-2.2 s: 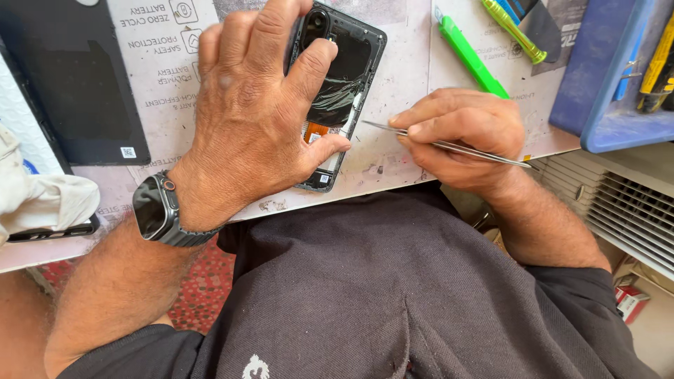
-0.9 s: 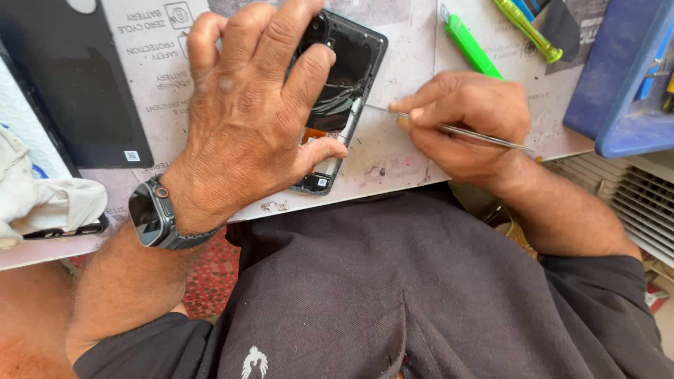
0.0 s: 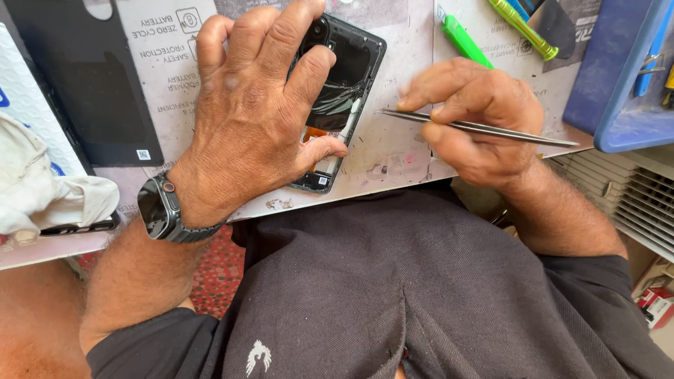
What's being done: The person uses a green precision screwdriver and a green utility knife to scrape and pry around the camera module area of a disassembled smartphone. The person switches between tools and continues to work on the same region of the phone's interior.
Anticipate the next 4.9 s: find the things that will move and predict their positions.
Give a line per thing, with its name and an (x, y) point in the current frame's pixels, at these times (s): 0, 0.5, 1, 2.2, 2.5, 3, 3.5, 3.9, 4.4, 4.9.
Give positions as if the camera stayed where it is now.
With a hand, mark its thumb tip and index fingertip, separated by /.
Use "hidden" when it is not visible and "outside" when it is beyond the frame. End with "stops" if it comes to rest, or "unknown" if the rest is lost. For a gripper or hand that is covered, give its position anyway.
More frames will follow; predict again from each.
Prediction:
metal tweezers: (479, 128) (376, 152) (494, 96) (435, 147) (440, 133) (434, 144) (454, 110) (449, 121) (452, 111) (458, 107)
left hand: (346, 154)/(330, 61) (344, 153)/(331, 60) (344, 157)/(330, 65) (336, 155)/(328, 69) (339, 155)/(328, 69) (338, 159)/(332, 67) (337, 158)/(333, 69) (332, 160)/(331, 69) stops
right hand: (415, 117)/(428, 112) (365, 123)/(355, 111) (463, 79)/(488, 84) (399, 132)/(413, 130) (398, 133)/(413, 132) (405, 120)/(416, 118) (411, 104)/(431, 103) (416, 100)/(429, 99) (408, 105)/(429, 104) (413, 101)/(433, 102)

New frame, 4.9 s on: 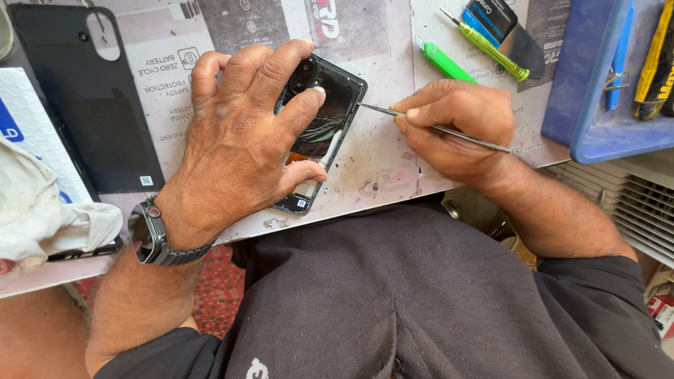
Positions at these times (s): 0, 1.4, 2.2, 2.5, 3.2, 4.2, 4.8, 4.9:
metal tweezers: (437, 127) (427, 145) (426, 144) (492, 148) (352, 154) (417, 151) (422, 162) (414, 160)
left hand: (322, 180)/(321, 98) (320, 182)/(320, 100) (321, 182)/(320, 102) (320, 181)/(319, 103) (320, 177)/(319, 100) (339, 157)/(320, 80) (345, 161)/(324, 78) (346, 162)/(324, 78)
right hand: (396, 122)/(414, 123) (389, 135)/(407, 136) (388, 133)/(408, 134) (401, 132)/(406, 122) (366, 128)/(354, 109) (380, 152)/(396, 134) (378, 139)/(389, 141) (374, 142)/(384, 143)

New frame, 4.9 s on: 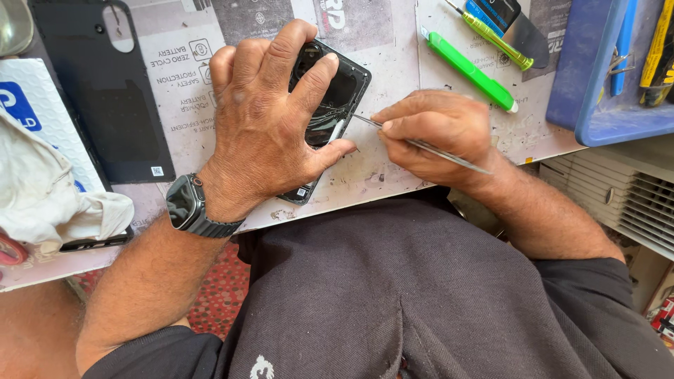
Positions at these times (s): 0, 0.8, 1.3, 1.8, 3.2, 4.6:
metal tweezers: (423, 145) (433, 129) (426, 148) (427, 139) (432, 130) (434, 138)

